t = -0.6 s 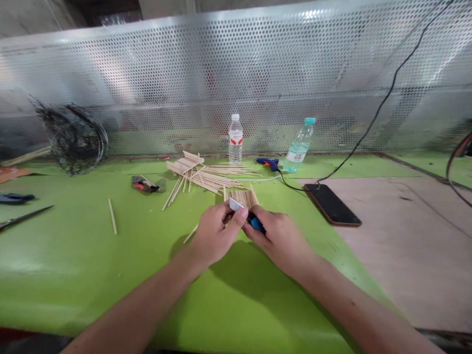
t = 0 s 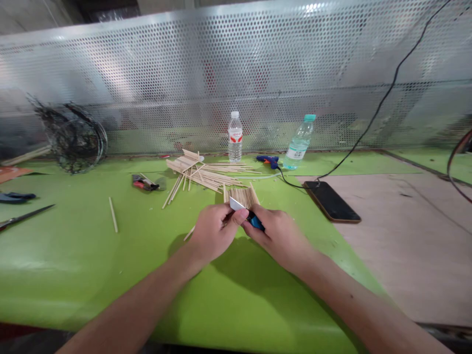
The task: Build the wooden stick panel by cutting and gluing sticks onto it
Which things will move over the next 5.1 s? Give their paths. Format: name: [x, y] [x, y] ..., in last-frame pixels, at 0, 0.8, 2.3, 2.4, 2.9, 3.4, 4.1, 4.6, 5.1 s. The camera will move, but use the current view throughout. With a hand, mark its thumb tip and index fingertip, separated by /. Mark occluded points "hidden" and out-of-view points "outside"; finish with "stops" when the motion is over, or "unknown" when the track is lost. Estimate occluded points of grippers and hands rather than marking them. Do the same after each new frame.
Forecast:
left hand: [251, 211]/[235, 228] [252, 206]/[234, 225] [251, 210]/[240, 222] [253, 211]/[240, 223] [251, 207]/[242, 223] [253, 208]/[246, 222] [257, 216]/[244, 229] [256, 216]/[236, 230] [254, 211]/[241, 230]

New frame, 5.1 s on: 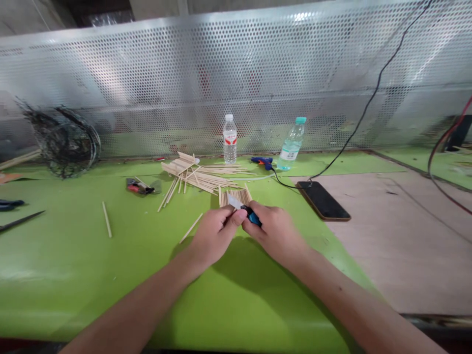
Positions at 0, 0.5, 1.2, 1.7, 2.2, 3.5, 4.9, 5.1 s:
blue utility knife: [253, 217] [253, 223] [251, 225] [253, 218] [258, 222] [256, 225] [268, 218] [268, 218]
left hand: [248, 212]/[236, 231] [249, 219]/[240, 229] [249, 220]/[235, 237] [247, 210]/[234, 230] [250, 220]/[233, 230] [251, 222]/[236, 237] [239, 225]/[238, 238] [241, 224]/[237, 238]
right hand: [243, 217]/[251, 222] [241, 223]/[252, 229] [241, 225]/[249, 228] [243, 217]/[251, 221] [242, 220]/[255, 230] [244, 227]/[252, 231] [242, 225]/[245, 222] [244, 220]/[247, 223]

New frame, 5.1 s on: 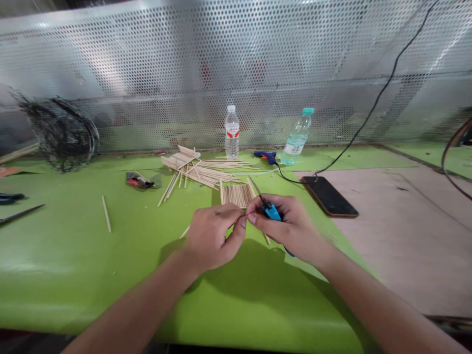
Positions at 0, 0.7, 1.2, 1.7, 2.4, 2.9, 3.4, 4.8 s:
blue utility knife: [273, 214] [280, 209] [302, 253] [275, 274] [281, 281] [276, 278] [276, 277] [265, 272]
short wooden stick piece: [246, 216] [236, 208] [249, 254] hidden hidden hidden hidden [248, 255]
left hand: [243, 220]/[239, 234] [240, 211]/[242, 214] [236, 262]/[246, 261] [238, 264]/[245, 270] [235, 266]/[246, 273] [237, 264]/[247, 271] [235, 264]/[245, 269] [235, 264]/[242, 261]
right hand: [247, 216]/[250, 219] [260, 194]/[270, 190] [287, 256]/[288, 235] [292, 287]/[275, 273] [306, 302]/[278, 278] [298, 295]/[275, 274] [299, 296]/[275, 276] [299, 314]/[266, 262]

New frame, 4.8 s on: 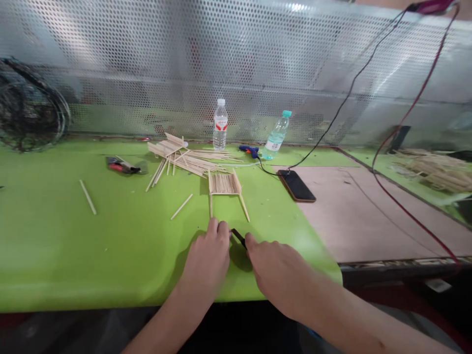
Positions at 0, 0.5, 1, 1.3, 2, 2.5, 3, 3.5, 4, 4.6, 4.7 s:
blue utility knife: [244, 243] [239, 240] [241, 240] [239, 238] [235, 235] [236, 236] [237, 235] [232, 234] [235, 241] [240, 230] [237, 215]
short wooden stick piece: [230, 232] [229, 235] [227, 233] [225, 233] [227, 232] [226, 230] [226, 227] [224, 228] [225, 232] [221, 228] [216, 227]
left hand: [219, 239]/[225, 237] [220, 238]/[225, 240] [210, 240]/[225, 236] [209, 241]/[222, 236] [207, 242]/[221, 236] [210, 239]/[223, 232] [215, 231]/[223, 229] [210, 237]/[219, 231] [212, 236]/[220, 231] [208, 235]/[216, 235] [197, 226]/[203, 231]
right hand: [268, 268]/[245, 236] [266, 269]/[244, 238] [262, 254]/[246, 244] [258, 256]/[241, 237] [254, 262]/[241, 242] [252, 254]/[241, 243] [250, 249]/[242, 241] [251, 259]/[239, 244] [260, 271]/[241, 238] [252, 238]/[243, 229] [244, 223]/[239, 217]

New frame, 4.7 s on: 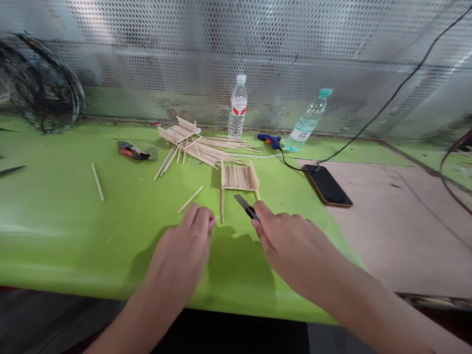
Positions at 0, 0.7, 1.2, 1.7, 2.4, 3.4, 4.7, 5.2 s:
blue utility knife: [254, 216] [212, 234] [209, 236] [211, 231] [212, 231] [206, 224] [202, 222] [209, 229]
short wooden stick piece: [228, 227] [192, 216] [190, 215] [190, 215] hidden hidden [193, 216] [192, 217]
left hand: [207, 224]/[213, 229] [183, 220]/[185, 230] [182, 220]/[185, 230] [181, 220]/[182, 229] [183, 216]/[183, 228] [179, 230]/[189, 226] [179, 226]/[189, 227] [183, 220]/[189, 224]
right hand: [262, 227]/[256, 219] [230, 251]/[202, 220] [229, 258]/[201, 218] [220, 262]/[195, 220] [230, 261]/[198, 219] [231, 256]/[211, 229] [226, 253]/[205, 223] [217, 240]/[210, 228]

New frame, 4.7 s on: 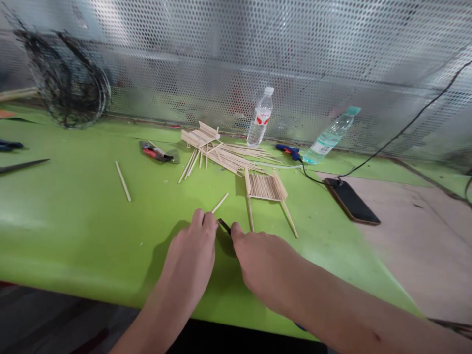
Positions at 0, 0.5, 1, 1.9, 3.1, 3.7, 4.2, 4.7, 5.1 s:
blue utility knife: [229, 231] [239, 239] [226, 233] [232, 235] [252, 239] [265, 250] [255, 230] [241, 249] [231, 237]
short wooden stick piece: [218, 224] [217, 225] [218, 225] [218, 225] [224, 228] [233, 241] [221, 230] stops
left hand: [204, 234]/[212, 235] [210, 228]/[213, 232] [207, 231]/[212, 234] [212, 231]/[215, 236] [217, 228]/[219, 234] [225, 240]/[226, 249] [219, 230]/[221, 238] stops
right hand: [258, 267]/[230, 233] [251, 252]/[238, 238] [258, 271]/[227, 233] [260, 265]/[235, 231] [228, 220]/[232, 211] [241, 243]/[233, 220] [259, 241]/[246, 215] [263, 278]/[232, 233] [265, 284]/[230, 233]

